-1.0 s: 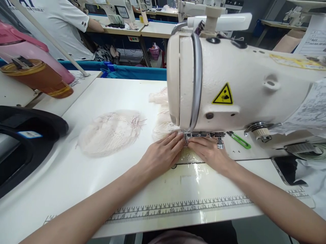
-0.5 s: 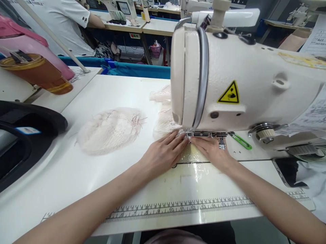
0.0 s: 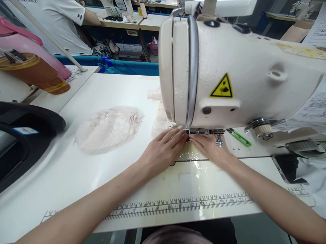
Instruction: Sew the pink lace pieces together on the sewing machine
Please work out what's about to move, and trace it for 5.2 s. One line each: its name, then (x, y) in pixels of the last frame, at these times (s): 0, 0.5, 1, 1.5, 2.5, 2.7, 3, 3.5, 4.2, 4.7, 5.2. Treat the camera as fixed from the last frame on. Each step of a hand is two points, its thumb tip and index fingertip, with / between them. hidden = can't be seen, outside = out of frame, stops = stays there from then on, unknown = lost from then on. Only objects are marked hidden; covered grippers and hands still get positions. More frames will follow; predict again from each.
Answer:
pale pink lace piece: (108, 129) (108, 129) (108, 129) (108, 129) (117, 128) (118, 129) (117, 130) outside (184, 173) (181, 164) (182, 164)
left hand: (181, 147)/(188, 137) (181, 147)/(186, 136) (181, 146)/(185, 135) (182, 146)/(185, 133) (114, 132)/(118, 136) (112, 132)/(116, 134) (116, 130)/(115, 133) unknown
right hand: (194, 142)/(188, 137) (191, 146)/(188, 140) (190, 147)/(186, 138) (192, 145)/(187, 136) (198, 146)/(193, 142) (200, 145)/(194, 144) (198, 145)/(194, 143) (198, 143)/(195, 140) (206, 140)/(195, 140) (200, 144)/(187, 136) (201, 143)/(188, 136)

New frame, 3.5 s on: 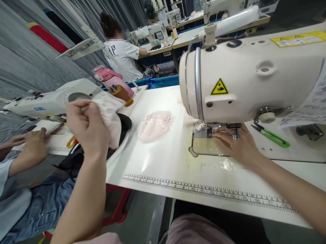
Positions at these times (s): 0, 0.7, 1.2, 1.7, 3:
pale pink lace piece: (108, 117) (203, 161) (201, 154) (202, 153) (202, 141)
left hand: (90, 101)/(97, 104) (213, 156)/(216, 142) (210, 147)/(211, 134) (210, 146)/(210, 134) (203, 158)/(199, 150)
right hand: (217, 138)/(216, 136) (226, 136)/(215, 135) (221, 140)/(209, 133) (222, 139)/(209, 132) (215, 149)/(215, 152)

